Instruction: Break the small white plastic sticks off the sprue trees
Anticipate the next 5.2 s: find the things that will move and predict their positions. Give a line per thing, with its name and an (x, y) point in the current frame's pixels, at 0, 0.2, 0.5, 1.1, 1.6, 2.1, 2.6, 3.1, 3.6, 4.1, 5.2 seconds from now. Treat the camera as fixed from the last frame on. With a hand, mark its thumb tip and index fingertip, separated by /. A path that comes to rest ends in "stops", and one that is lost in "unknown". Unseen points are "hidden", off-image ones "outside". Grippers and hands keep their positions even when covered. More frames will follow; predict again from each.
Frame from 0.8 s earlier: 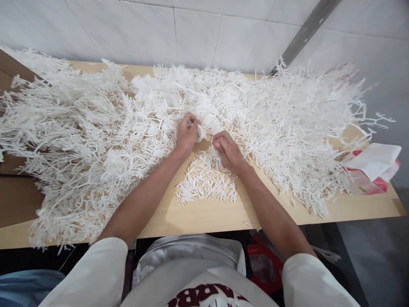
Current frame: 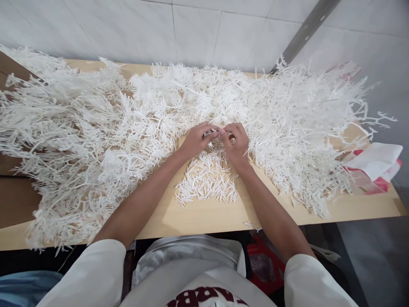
left hand: (221, 131)/(219, 133) (219, 131)/(218, 135) (217, 132)/(215, 139) (215, 134)/(213, 140) (216, 128)/(212, 136) (215, 133)/(212, 140) (218, 128)/(210, 137) (207, 118)/(207, 128) (218, 128)/(213, 135) (217, 128)/(211, 136) (213, 123)/(206, 132)
right hand: (221, 131)/(220, 133) (221, 131)/(220, 135) (218, 135)/(223, 144) (218, 138)/(224, 150) (217, 133)/(217, 131) (236, 132)/(232, 141) (219, 134)/(218, 137) (213, 143)/(212, 142) (219, 132)/(218, 134) (217, 138)/(219, 147) (213, 145)/(218, 155)

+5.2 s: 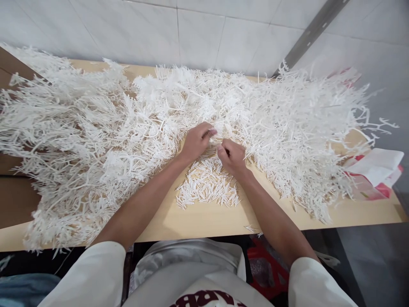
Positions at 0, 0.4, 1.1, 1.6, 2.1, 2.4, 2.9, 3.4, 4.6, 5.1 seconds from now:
small white plastic sprue sprig: (213, 138) (214, 139) (221, 142) (214, 141) (214, 143) (215, 144) (215, 148) (207, 139) (214, 148) (212, 150)
left hand: (215, 126)/(208, 134) (218, 129)/(213, 137) (221, 137)/(219, 139) (216, 130)/(212, 138) (219, 133)/(216, 139) (219, 133)/(218, 136) (217, 137)/(216, 140) (212, 127)/(210, 134) (217, 132)/(216, 136) (218, 134)/(215, 139)
right hand: (215, 148)/(220, 158) (223, 138)/(220, 133) (226, 135)/(227, 145) (205, 158)/(208, 165) (216, 140)/(216, 138) (217, 141)/(218, 144) (219, 149)/(223, 153) (206, 165)/(209, 170) (215, 142)/(216, 143) (217, 145)/(220, 153)

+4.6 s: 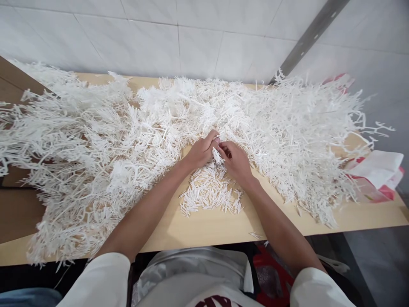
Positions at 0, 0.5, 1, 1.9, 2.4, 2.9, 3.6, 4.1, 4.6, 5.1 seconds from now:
small white plastic sprue sprig: (217, 154) (215, 156) (214, 157) (216, 156) (216, 157) (210, 148) (215, 153) (213, 153) (216, 150) (215, 143)
left hand: (219, 139)/(219, 142) (221, 141)/(217, 146) (221, 141)/(217, 146) (223, 140)/(219, 145) (225, 144)/(218, 150) (217, 133)/(210, 142) (220, 135)/(213, 142) (217, 133)/(211, 141) (216, 134)/(219, 133) (216, 134)/(215, 126)
right hand: (217, 148)/(218, 149) (219, 151)/(223, 160) (221, 154)/(225, 162) (218, 150)/(222, 155) (222, 151)/(227, 160) (207, 174)/(210, 182) (216, 148)/(217, 147) (216, 164)/(220, 173) (224, 148)/(221, 148) (218, 151)/(219, 150)

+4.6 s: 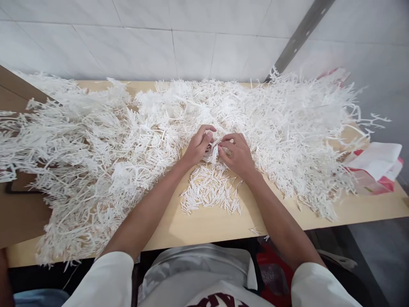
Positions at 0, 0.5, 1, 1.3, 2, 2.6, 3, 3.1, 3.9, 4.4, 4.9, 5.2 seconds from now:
small white plastic sprue sprig: (213, 148) (212, 142) (218, 140) (219, 141) (213, 142) (216, 142) (208, 140) (202, 137) (213, 142) (214, 141) (217, 146) (213, 143)
left hand: (212, 133)/(215, 132) (212, 133)/(211, 126) (218, 143)/(221, 134) (218, 145)/(221, 137) (214, 141)/(217, 138) (220, 142)/(220, 140) (213, 137)/(213, 139) (211, 134)/(210, 135) (217, 141)/(218, 141) (217, 138)/(217, 141) (218, 144)/(220, 144) (213, 138)/(214, 139)
right hand: (220, 146)/(218, 146) (215, 149)/(217, 149) (219, 145)/(223, 145) (222, 142)/(227, 148) (220, 154)/(226, 166) (221, 142)/(220, 141) (212, 160)/(214, 165) (205, 169)/(207, 174) (219, 143)/(218, 147) (218, 143)/(217, 142) (221, 148)/(227, 154) (216, 159)/(222, 167)

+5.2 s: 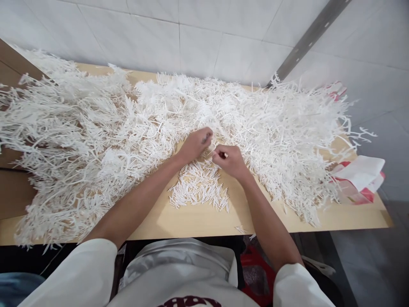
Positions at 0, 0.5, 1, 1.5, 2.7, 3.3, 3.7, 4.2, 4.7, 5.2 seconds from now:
left hand: (209, 135)/(210, 137) (211, 132)/(210, 130) (217, 137)/(215, 137) (212, 140)/(215, 144) (217, 135)/(213, 137) (217, 135)/(212, 138) (214, 132)/(207, 137) (215, 134)/(210, 137) (215, 134)/(210, 138) (216, 138)/(212, 142)
right hand: (210, 156)/(214, 163) (210, 144)/(214, 154) (214, 140)/(214, 143) (216, 146)/(217, 153) (211, 144)/(214, 150) (211, 146)/(212, 151) (206, 156)/(209, 161) (206, 148)/(213, 146) (210, 145)/(211, 148) (210, 149)/(214, 154)

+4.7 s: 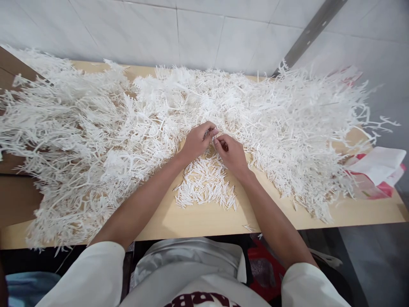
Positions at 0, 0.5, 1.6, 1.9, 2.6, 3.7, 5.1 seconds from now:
left hand: (220, 130)/(215, 135) (221, 134)/(216, 139) (221, 138)/(218, 142) (219, 130)/(214, 135) stops
right hand: (215, 142)/(216, 145) (215, 147)/(219, 151) (215, 146)/(220, 155) (203, 165)/(209, 173) (213, 144)/(215, 143) (214, 147)/(215, 152) (218, 144)/(217, 144)

